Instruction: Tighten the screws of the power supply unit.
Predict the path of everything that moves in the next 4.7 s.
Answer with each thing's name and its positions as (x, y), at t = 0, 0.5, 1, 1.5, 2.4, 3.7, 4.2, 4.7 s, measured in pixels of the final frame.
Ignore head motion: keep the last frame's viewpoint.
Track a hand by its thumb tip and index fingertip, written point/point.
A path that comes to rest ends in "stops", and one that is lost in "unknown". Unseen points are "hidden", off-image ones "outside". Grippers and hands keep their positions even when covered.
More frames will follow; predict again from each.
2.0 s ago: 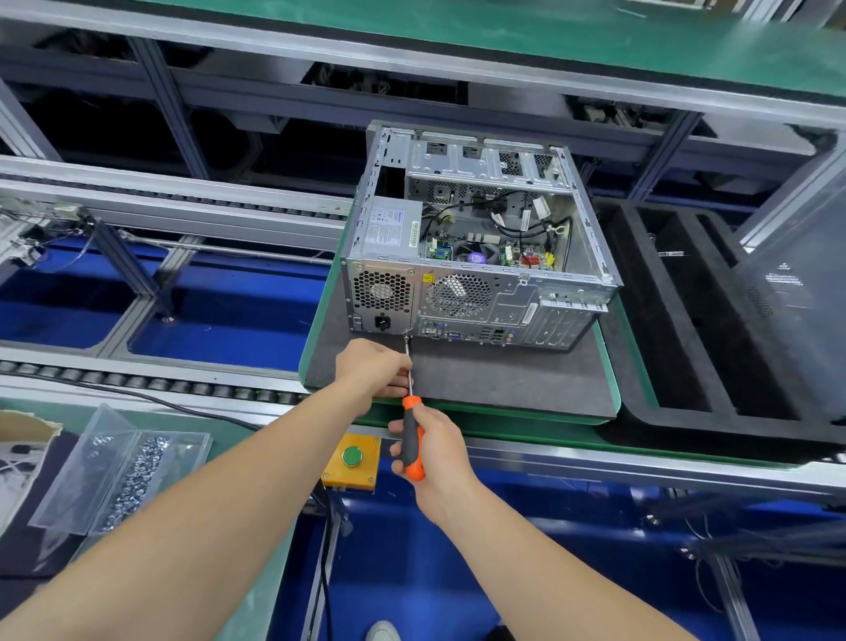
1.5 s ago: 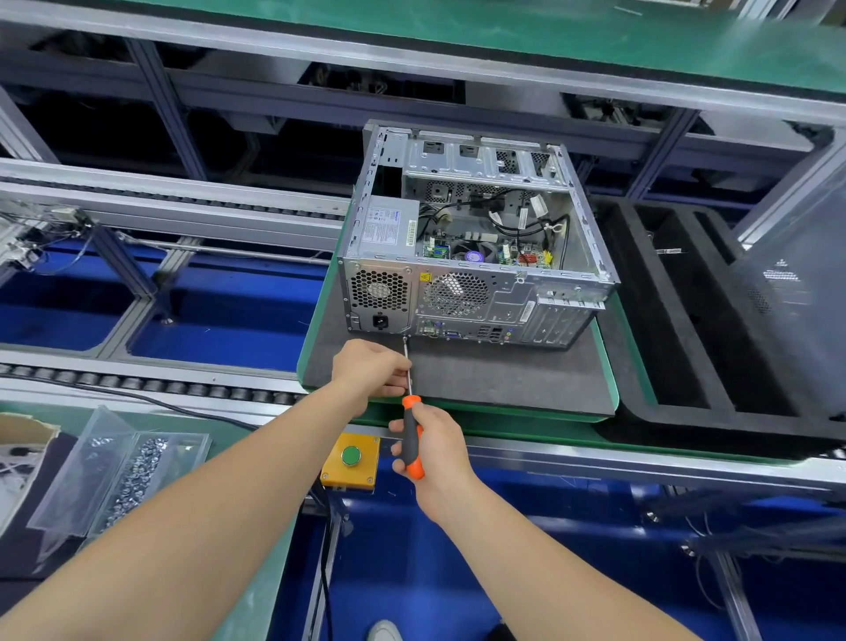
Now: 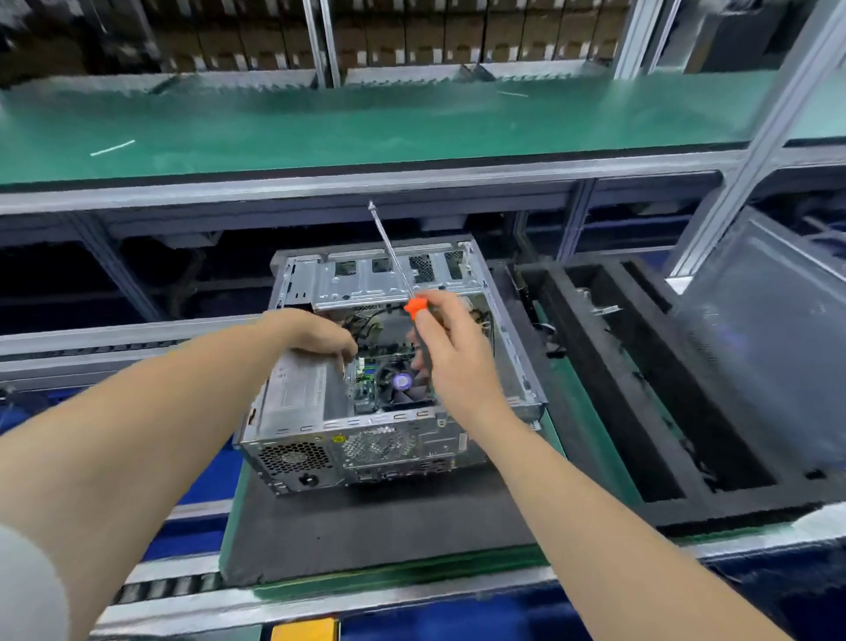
orange and black screwdriver: (412, 299) (397, 322) (404, 322) (375, 384) (357, 606) (298, 590) (293, 590) (289, 590)
left hand: (351, 360)/(329, 370) (344, 372)/(342, 380) (354, 371)/(339, 384) (354, 362)/(319, 373) (294, 480)/(323, 483) (285, 508)/(296, 495) (281, 506)/(290, 498) (295, 501)/(295, 509)
right hand: (422, 312)/(411, 303) (406, 332)/(400, 320) (410, 330)/(408, 321) (383, 393)/(369, 386) (365, 610)/(346, 620) (283, 592)/(280, 602) (283, 587)/(271, 599) (263, 604)/(272, 612)

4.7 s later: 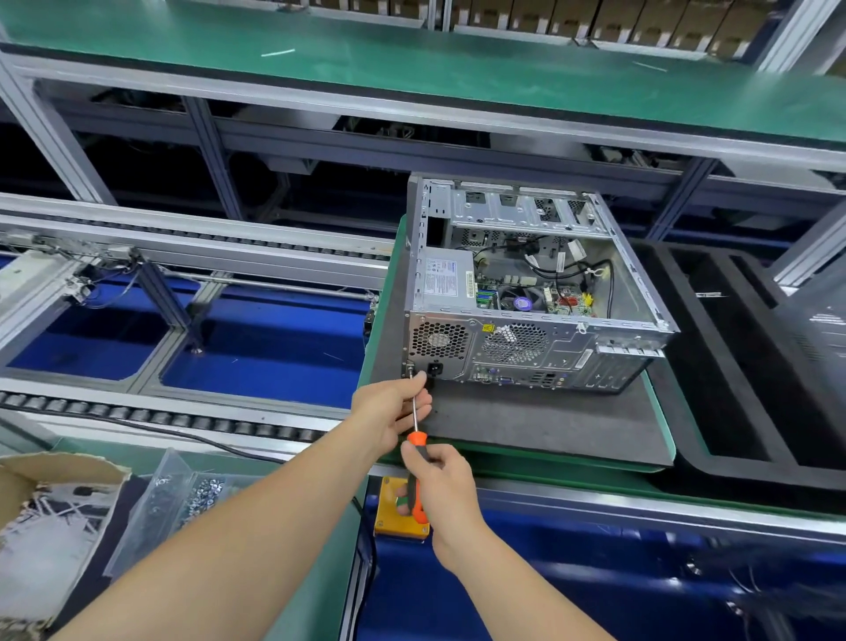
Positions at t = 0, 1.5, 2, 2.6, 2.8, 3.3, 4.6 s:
orange and black screwdriver: (418, 444) (413, 444) (417, 440) (698, 431) (789, 399) (776, 387) (770, 390)
left hand: (429, 378)/(421, 388) (427, 390)/(413, 390) (417, 382)/(420, 384) (683, 415)/(712, 414) (730, 401)/(760, 399) (682, 424)/(682, 415) (697, 422)/(697, 416)
right hand: (404, 444)/(405, 456) (405, 436)/(404, 451) (429, 435)/(408, 452) (688, 431)/(680, 437) (780, 401)/(778, 404) (771, 392)/(776, 397) (766, 392)/(767, 395)

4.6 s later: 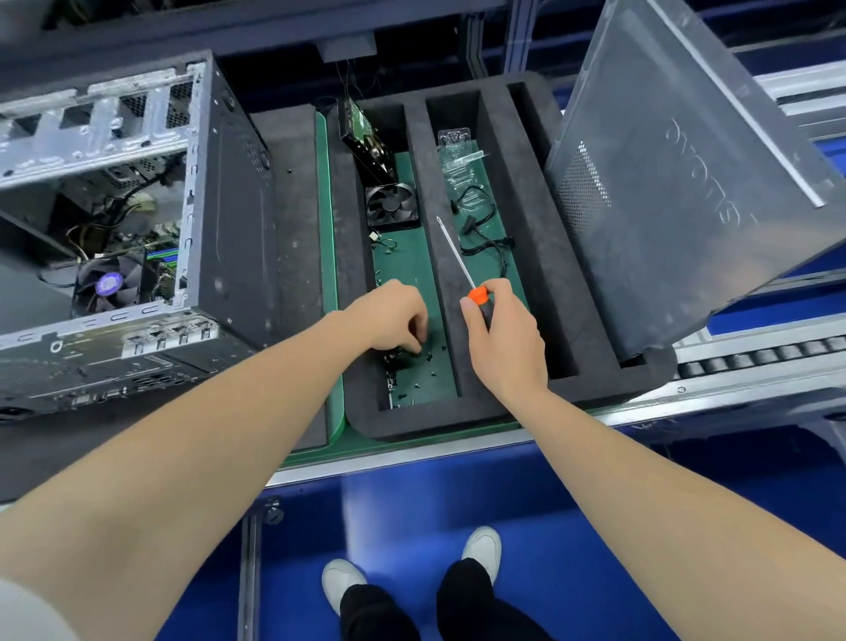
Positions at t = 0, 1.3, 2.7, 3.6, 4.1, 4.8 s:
orange and black screwdriver: (477, 293) (477, 294) (375, 220) outside (30, 526) (62, 506)
left hand: (417, 350)/(419, 341) (427, 357)/(422, 346) (249, 129)/(249, 120) outside (20, 433)/(13, 448) (56, 443)/(76, 416)
right hand: (470, 298)/(478, 300) (471, 299)/(482, 302) (372, 236)/(372, 208) outside outside/(2, 559) (20, 504)/(31, 530)

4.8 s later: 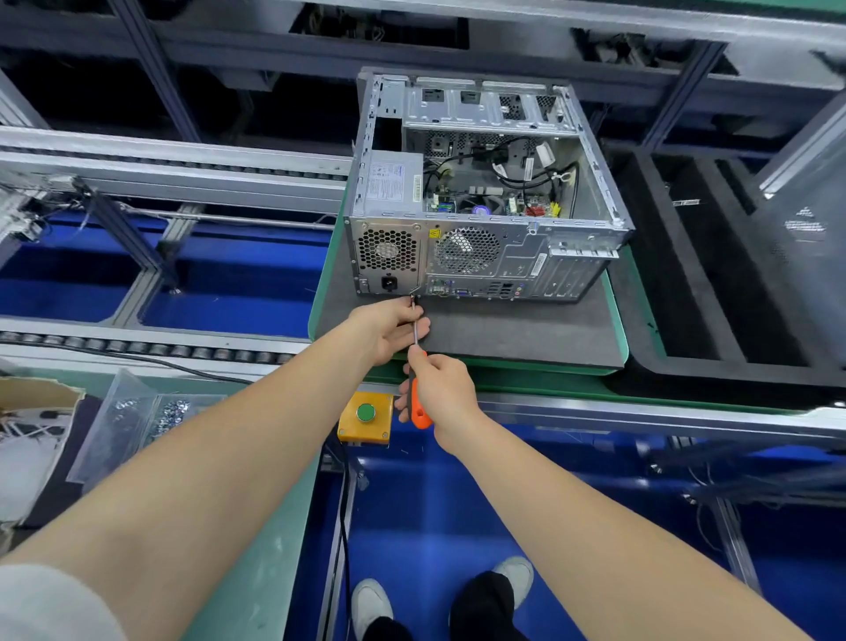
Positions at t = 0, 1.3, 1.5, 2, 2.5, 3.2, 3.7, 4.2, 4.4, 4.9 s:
orange and black screwdriver: (418, 363) (422, 365) (419, 364) (421, 364) (427, 364) (427, 368) (441, 375) (434, 367) (436, 362) (435, 356)
left hand: (422, 316)/(419, 304) (426, 319)/(414, 335) (421, 338)/(413, 345) (433, 336)/(406, 334) (422, 356)/(415, 348) (436, 352)/(409, 340) (422, 331)/(407, 298) (419, 331)/(414, 301) (420, 327)/(417, 310) (426, 329)/(423, 326)
right hand: (414, 348)/(405, 372) (431, 358)/(405, 380) (427, 352)/(403, 376) (423, 352)/(409, 379) (438, 354)/(418, 383) (437, 359)/(417, 383) (446, 370)/(432, 390) (441, 362)/(432, 384) (442, 355)/(435, 380) (443, 357)/(438, 378)

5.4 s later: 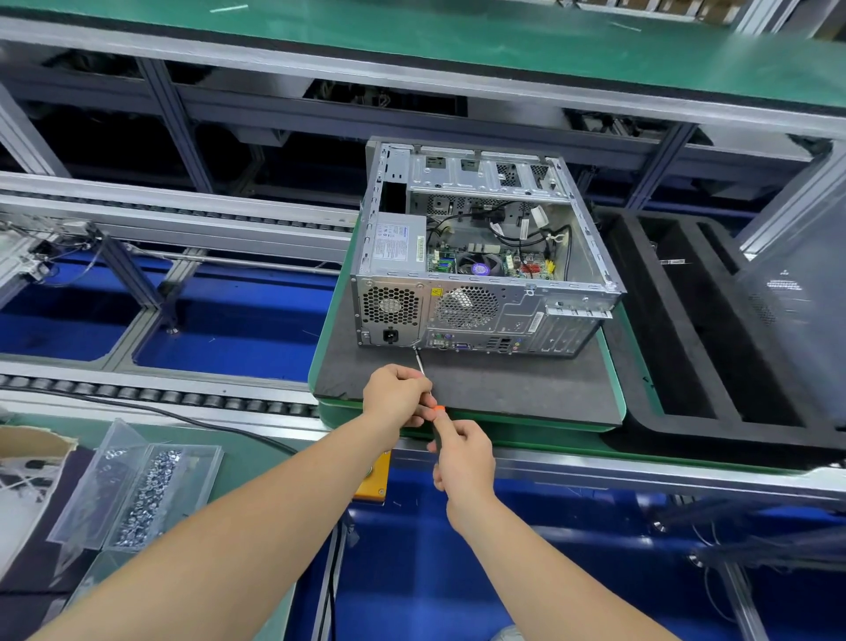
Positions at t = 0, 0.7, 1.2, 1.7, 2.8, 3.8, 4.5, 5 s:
orange and black screwdriver: (436, 410) (438, 409) (428, 412) (427, 412) (410, 415) (421, 417) (412, 415) (418, 419)
left hand: (423, 384)/(422, 380) (422, 385)/(421, 382) (435, 215)/(427, 204) (431, 249)/(414, 227) stops
right hand: (441, 409)/(437, 432) (439, 408)/(442, 429) (421, 417)/(436, 428) (425, 408)/(427, 439) (414, 408)/(392, 423) (413, 410)/(409, 436) (408, 403)/(395, 434) (429, 405)/(393, 427)

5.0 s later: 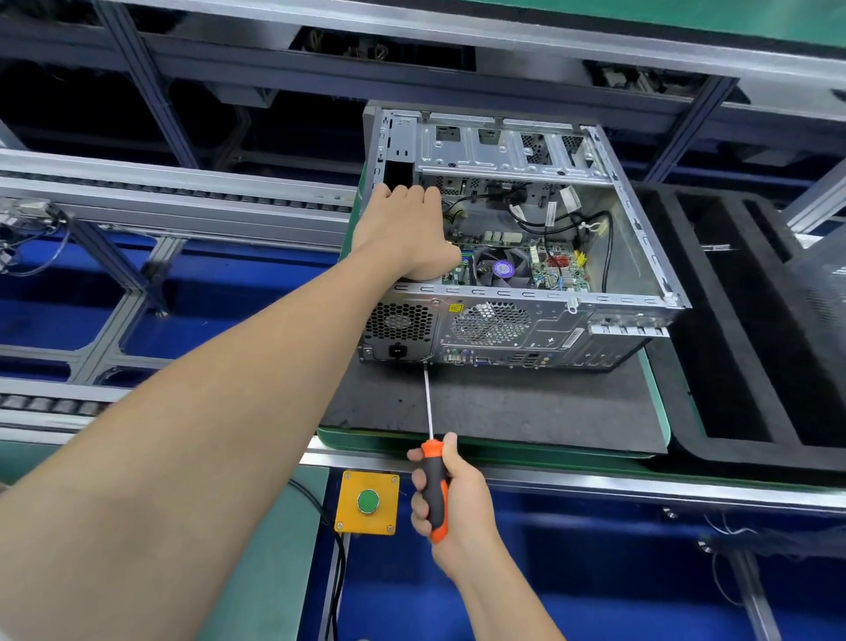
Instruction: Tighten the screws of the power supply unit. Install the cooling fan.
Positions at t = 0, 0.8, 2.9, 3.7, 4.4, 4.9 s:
orange and black screwdriver: (432, 453) (534, 455) hidden (600, 315) stops
black square cooling fan: hidden hidden (638, 266) (638, 266) (621, 269) (684, 265)
left hand: (451, 245)/(430, 212) (447, 240)/(429, 217) (666, 278)/(620, 284) (665, 263)/(671, 249) (630, 267)/(647, 245) (660, 256)/(673, 235)
right hand: (444, 435)/(403, 462) (552, 444)/(506, 461) (641, 325)/(634, 322) (733, 282)/(713, 275) (644, 277)/(632, 250) (691, 265)/(677, 255)

